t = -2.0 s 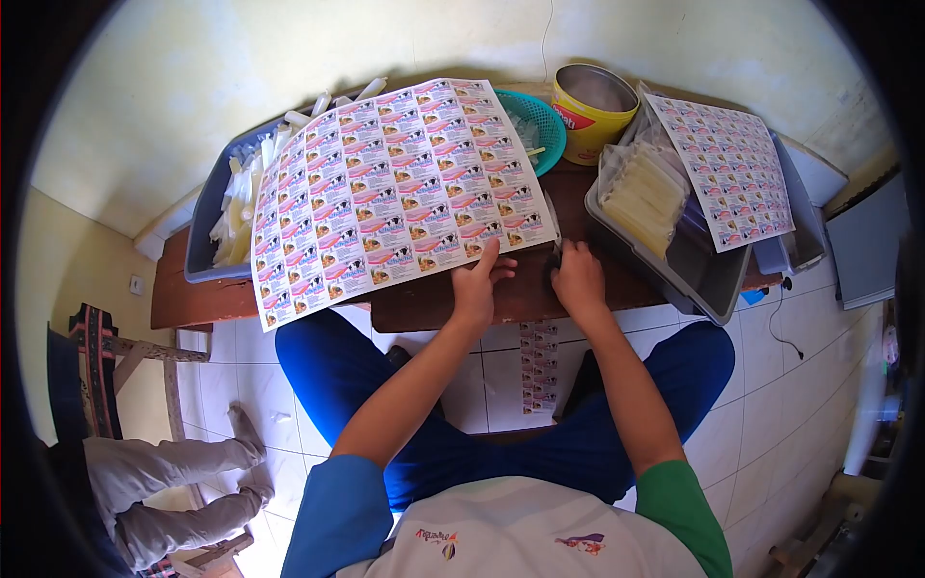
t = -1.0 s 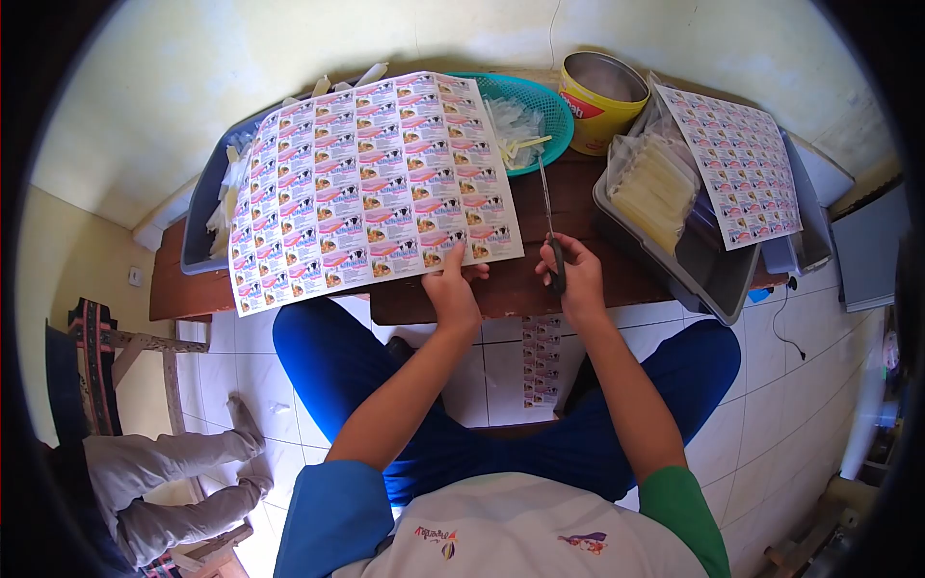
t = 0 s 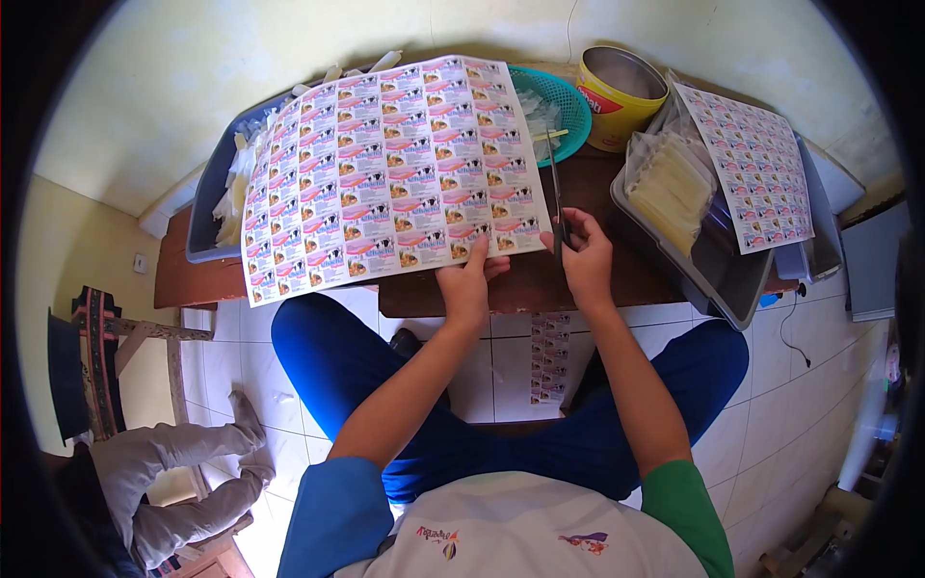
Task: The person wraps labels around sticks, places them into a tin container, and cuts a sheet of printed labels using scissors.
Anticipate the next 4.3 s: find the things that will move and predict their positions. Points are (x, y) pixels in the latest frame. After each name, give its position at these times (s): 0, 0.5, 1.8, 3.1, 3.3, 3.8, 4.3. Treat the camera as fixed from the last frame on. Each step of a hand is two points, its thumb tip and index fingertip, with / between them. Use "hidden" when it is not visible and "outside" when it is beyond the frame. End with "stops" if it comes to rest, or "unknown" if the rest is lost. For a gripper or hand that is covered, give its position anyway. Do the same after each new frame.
black-handled scissors: (559, 220) (530, 324) (520, 315) (523, 317) stops
left hand: (480, 237)/(479, 233) (486, 227)/(482, 220) (494, 242)/(482, 229) (500, 245)/(489, 234) stops
right hand: (544, 235)/(561, 211) (516, 347)/(520, 319) (508, 334)/(508, 312) stops

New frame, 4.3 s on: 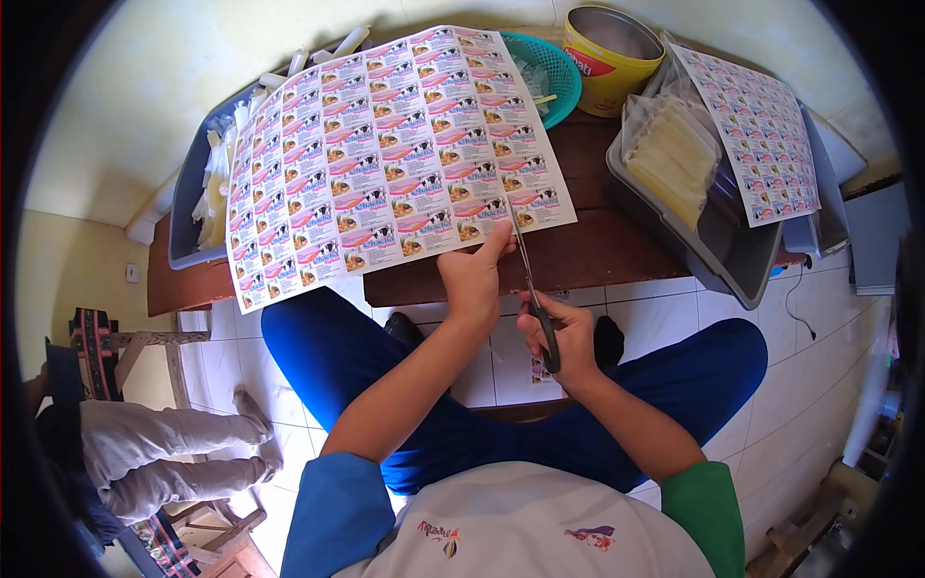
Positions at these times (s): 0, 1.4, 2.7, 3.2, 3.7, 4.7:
left hand: (506, 224)/(496, 217) (509, 225)/(495, 214) (509, 231)/(495, 217) (510, 228)/(498, 217) (509, 231)/(496, 218) (477, 236)/(479, 235)

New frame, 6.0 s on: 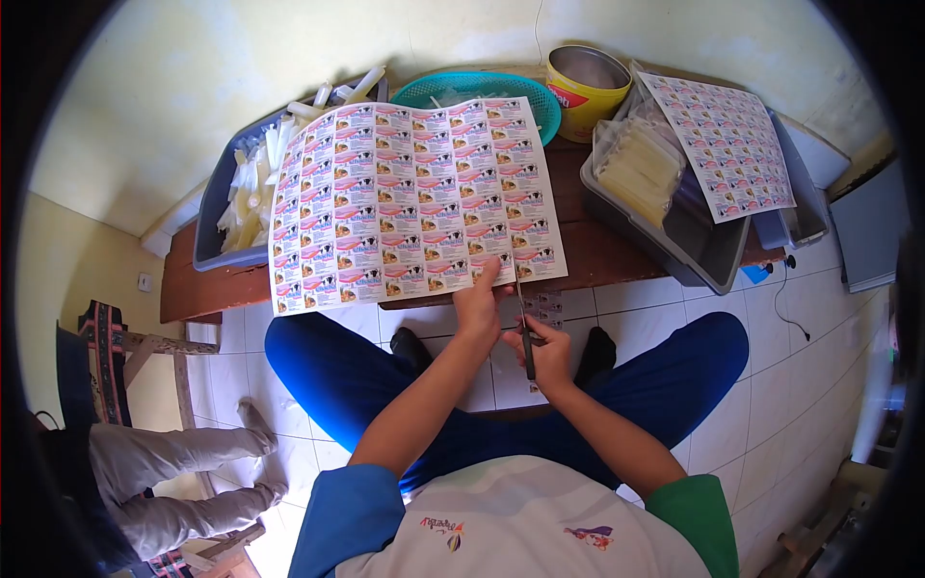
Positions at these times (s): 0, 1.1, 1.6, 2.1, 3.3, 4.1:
black-handled scissors: (523, 321) (523, 312) (522, 306) (521, 299) (521, 291) (519, 281)
right hand: (506, 335)/(513, 321) (501, 323)/(510, 314) (501, 318)/(508, 308) (501, 311)/(508, 303) (500, 301)/(507, 288) (497, 289)/(502, 281)

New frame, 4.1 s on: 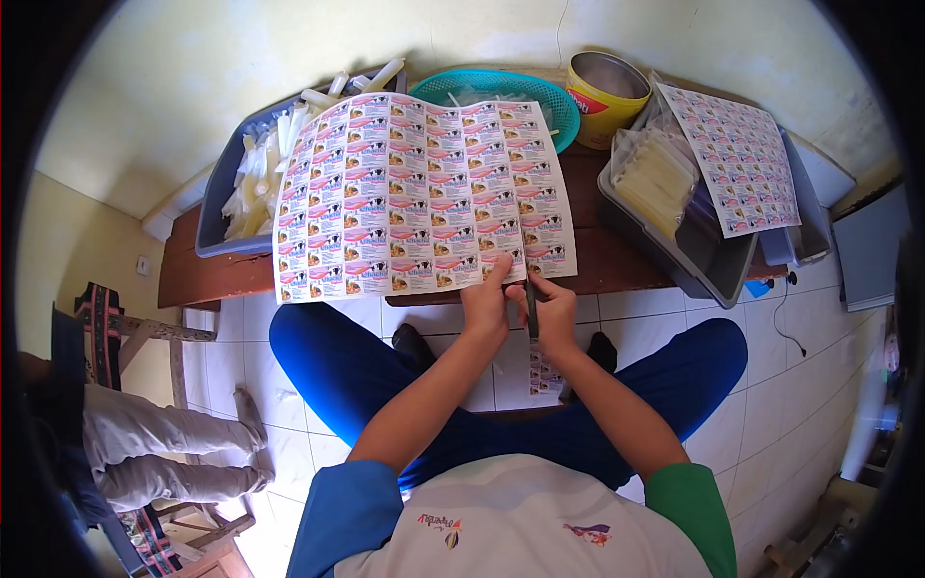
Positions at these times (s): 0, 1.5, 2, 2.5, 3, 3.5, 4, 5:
black-handled scissors: (529, 282) (527, 267) (527, 262) (526, 258) (525, 255) (525, 252) (524, 249) (523, 238)
right hand: (507, 288)/(512, 281) (508, 273)/(512, 267) (509, 263)/(515, 258) (508, 260)/(513, 257) (507, 255)/(514, 254) (504, 254)/(513, 249) (502, 252)/(512, 246) (500, 240)/(510, 232)

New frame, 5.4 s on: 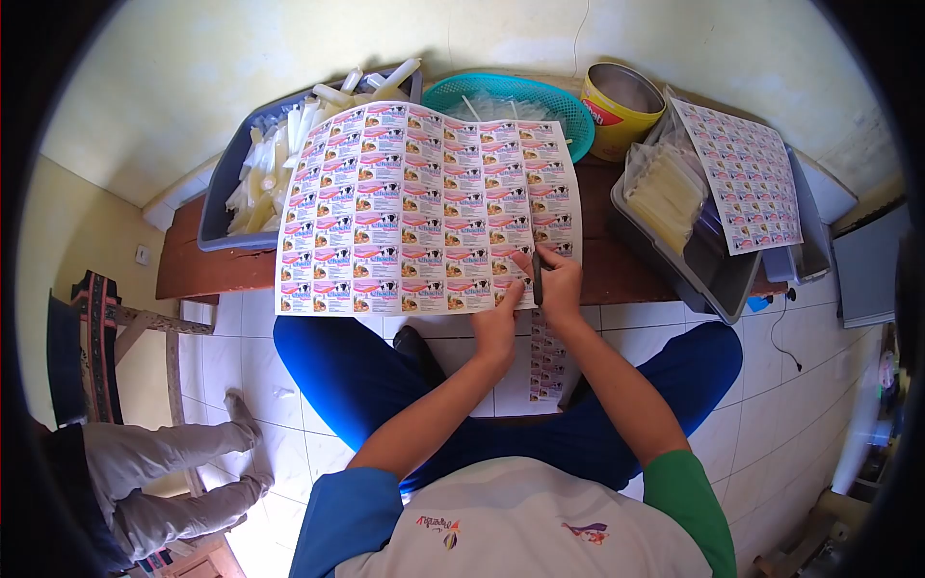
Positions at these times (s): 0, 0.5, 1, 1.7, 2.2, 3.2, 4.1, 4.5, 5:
black-handled scissors: (535, 253) (535, 248) (533, 245) (533, 238) (532, 236) (532, 231) (534, 223) stops
right hand: (513, 255)/(520, 247) (513, 252)/(522, 241) (512, 250)/(522, 240) (512, 239)/(522, 229) (510, 239)/(522, 228) (511, 234)/(524, 227) (512, 227)/(525, 223) (512, 226)/(524, 219) (510, 222)/(524, 215)

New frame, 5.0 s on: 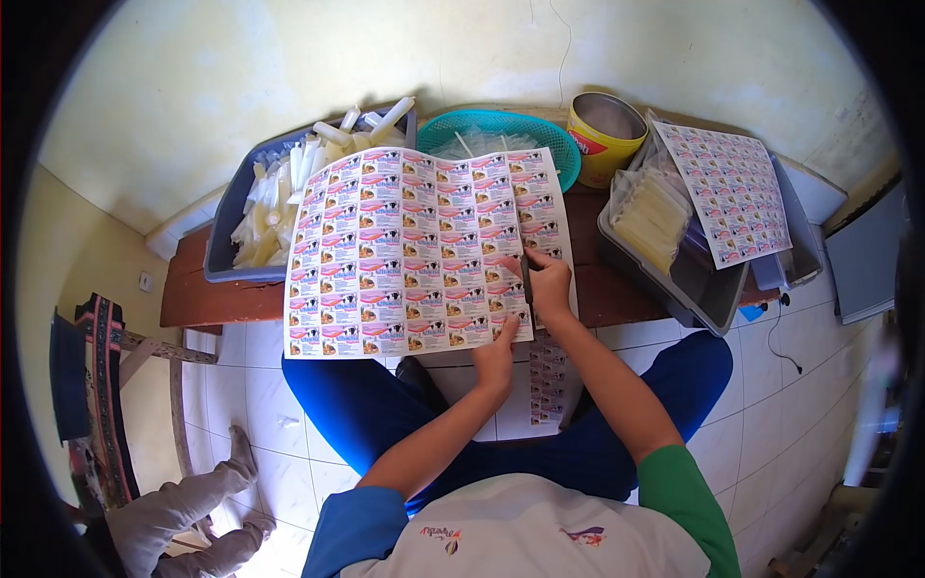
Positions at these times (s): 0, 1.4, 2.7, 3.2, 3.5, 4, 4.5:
left hand: (515, 318)/(507, 316) (510, 287)/(509, 283) (504, 150)/(504, 143) stops
right hand: (503, 262)/(516, 253) (509, 259)/(522, 248) (505, 257)/(517, 242) (503, 258)/(516, 242) (502, 252)/(514, 238) stops

